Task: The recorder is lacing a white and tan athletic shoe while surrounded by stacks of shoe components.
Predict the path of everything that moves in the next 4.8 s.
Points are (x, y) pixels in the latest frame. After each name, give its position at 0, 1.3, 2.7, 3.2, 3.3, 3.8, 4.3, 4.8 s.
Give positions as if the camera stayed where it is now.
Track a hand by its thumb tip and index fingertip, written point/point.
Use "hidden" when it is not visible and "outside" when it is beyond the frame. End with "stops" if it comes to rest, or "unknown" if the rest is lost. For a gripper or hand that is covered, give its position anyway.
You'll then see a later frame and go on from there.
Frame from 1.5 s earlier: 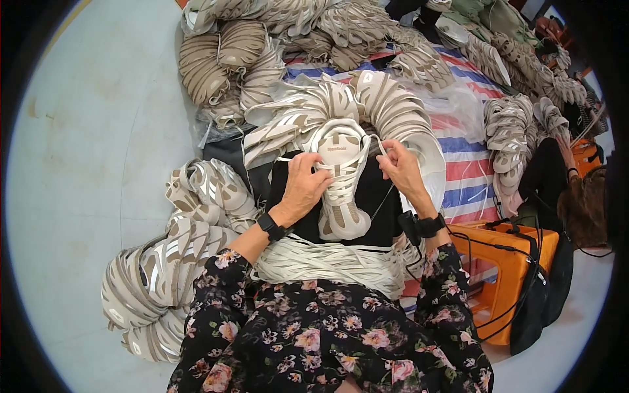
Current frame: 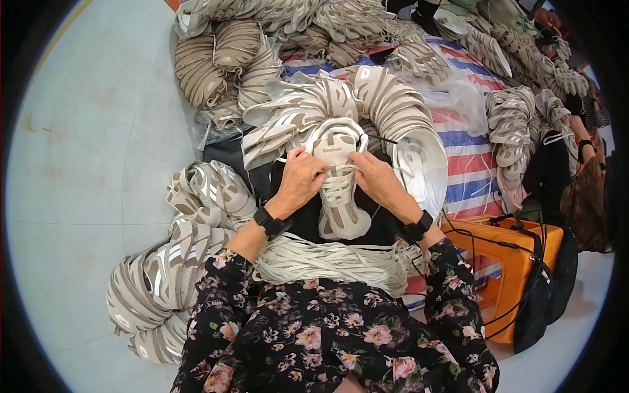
left hand: (323, 176)/(327, 171) (319, 174)/(320, 170) (110, 257)/(106, 253) (232, 153)/(226, 144) (262, 152)/(264, 149) (314, 177)/(318, 178) (322, 179)/(323, 181) (314, 177)/(315, 177)
right hand: (357, 172)/(353, 163) (372, 158)/(377, 168) (388, 140)/(385, 129) (363, 167)/(362, 171) (364, 165)/(363, 170) (355, 153)/(354, 147) (337, 170)/(333, 163) (359, 156)/(360, 154)

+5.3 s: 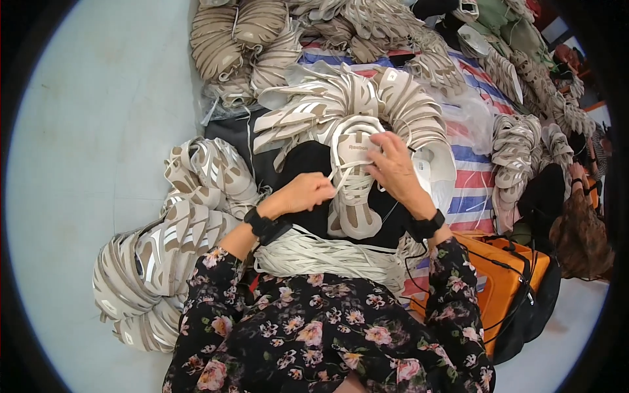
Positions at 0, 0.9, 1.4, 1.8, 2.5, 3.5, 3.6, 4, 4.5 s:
left hand: (330, 191)/(327, 194) (333, 166)/(330, 178) (346, 139)/(349, 128) (364, 165)/(369, 161) (258, 153)/(258, 140) (240, 127)/(240, 128) (251, 151)/(250, 151) (329, 149)/(318, 160) (234, 167)/(237, 165)
right hand: (373, 163)/(374, 153) (365, 161)/(360, 157) (386, 159)/(382, 144) (382, 163)/(379, 146) (412, 154)/(419, 145) (382, 175)/(384, 169) (385, 168)/(389, 156) (372, 162)/(377, 156) (458, 157)/(458, 156)

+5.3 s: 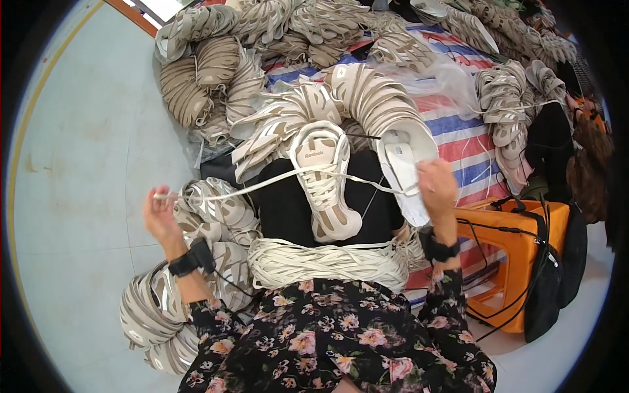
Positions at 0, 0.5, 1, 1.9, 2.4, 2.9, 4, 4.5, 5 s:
white shoelace: (320, 175) (326, 176) (329, 179) (326, 182) (325, 184) (324, 180) (333, 182) (323, 167) (324, 170)
left hand: (151, 197)/(151, 187) (301, 151)/(305, 145) (333, 151)/(338, 152) (307, 177)/(310, 181) (305, 170)/(302, 176) (305, 172)/(300, 172) (340, 158)/(341, 154) (197, 176)/(196, 178) (292, 163)/(290, 149)
right hand: (421, 173)/(422, 167) (353, 165)/(353, 168) (351, 160)/(351, 163) (318, 166)/(315, 162) (319, 168)/(313, 164) (330, 155)/(330, 155) (354, 158)/(345, 143) (348, 155)/(341, 141) (421, 144)/(419, 139)

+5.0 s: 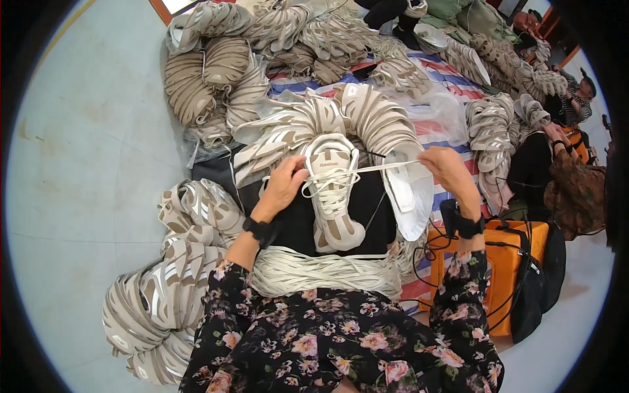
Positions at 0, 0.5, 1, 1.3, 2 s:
left hand: (300, 172)/(299, 158) (236, 213)/(238, 210) (220, 181)/(222, 180) (252, 161)/(237, 149) (310, 182)/(313, 185)
right hand: (423, 164)/(421, 160) (422, 179)/(423, 172) (359, 173)/(357, 176) (359, 174)/(358, 181) (341, 166)/(339, 158)

